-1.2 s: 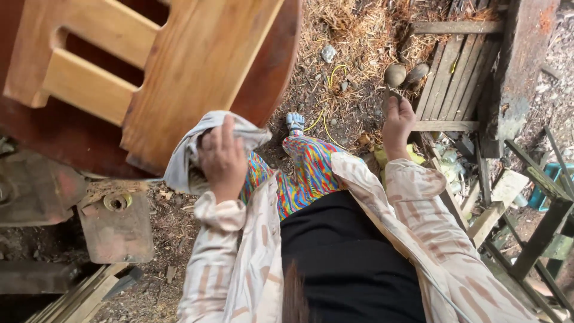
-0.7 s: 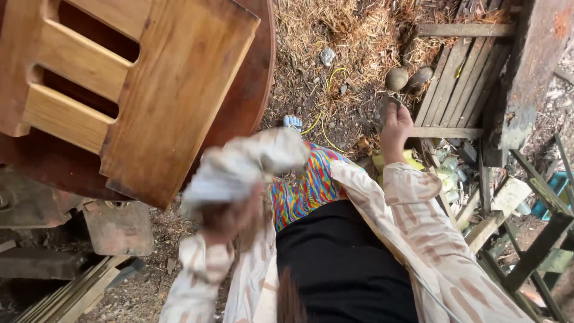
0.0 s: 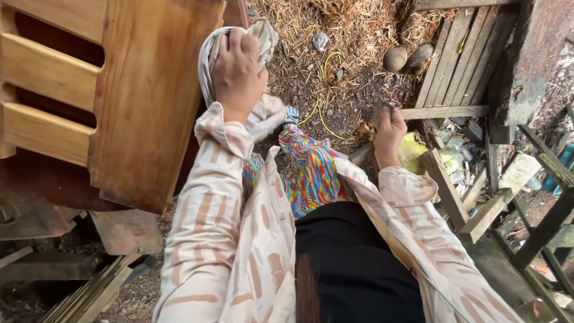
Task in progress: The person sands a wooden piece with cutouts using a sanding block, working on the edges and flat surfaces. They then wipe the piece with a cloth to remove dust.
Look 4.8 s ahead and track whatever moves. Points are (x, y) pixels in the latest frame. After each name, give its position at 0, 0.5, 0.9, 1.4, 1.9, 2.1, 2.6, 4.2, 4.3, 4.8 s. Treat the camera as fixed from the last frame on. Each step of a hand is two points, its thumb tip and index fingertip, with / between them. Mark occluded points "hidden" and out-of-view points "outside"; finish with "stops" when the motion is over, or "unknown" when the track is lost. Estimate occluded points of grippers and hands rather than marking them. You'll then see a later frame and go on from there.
stained white cloth: (244, 79) (251, 141) (250, 78) (248, 132) (265, 91) (242, 101) (211, 193) outside stops
small gray sanding block: (381, 112) (364, 109) (348, 117) (347, 114) (360, 117) (369, 120) (351, 105) (138, 204) (162, 144) (193, 50)
left hand: (263, 69)/(254, 52) (266, 146)/(265, 132) (269, 81)/(255, 53) (268, 120)/(266, 123) (273, 60)/(253, 34) (266, 84)/(252, 80) (222, 184)/(211, 190) (83, 210)/(49, 213) (115, 212)/(116, 219) (181, 198)/(97, 173)
right hand: (385, 109)/(380, 117) (365, 105)/(363, 114) (349, 113)/(352, 124) (352, 113)/(348, 113) (367, 114)/(363, 112) (374, 116)/(371, 116) (355, 103)/(350, 104) (154, 206)/(141, 202) (168, 147)/(158, 148) (205, 65)/(177, 61)

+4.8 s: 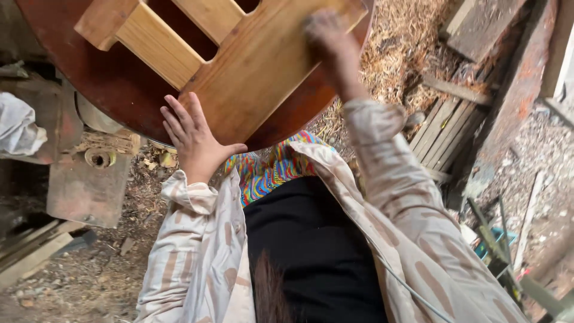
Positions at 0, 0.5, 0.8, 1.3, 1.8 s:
small gray sanding block: (317, 27) outside (283, 14) outside outside
right hand: (317, 43)/(300, 30) outside (288, 20)/(278, 12) outside (308, 13)/outside

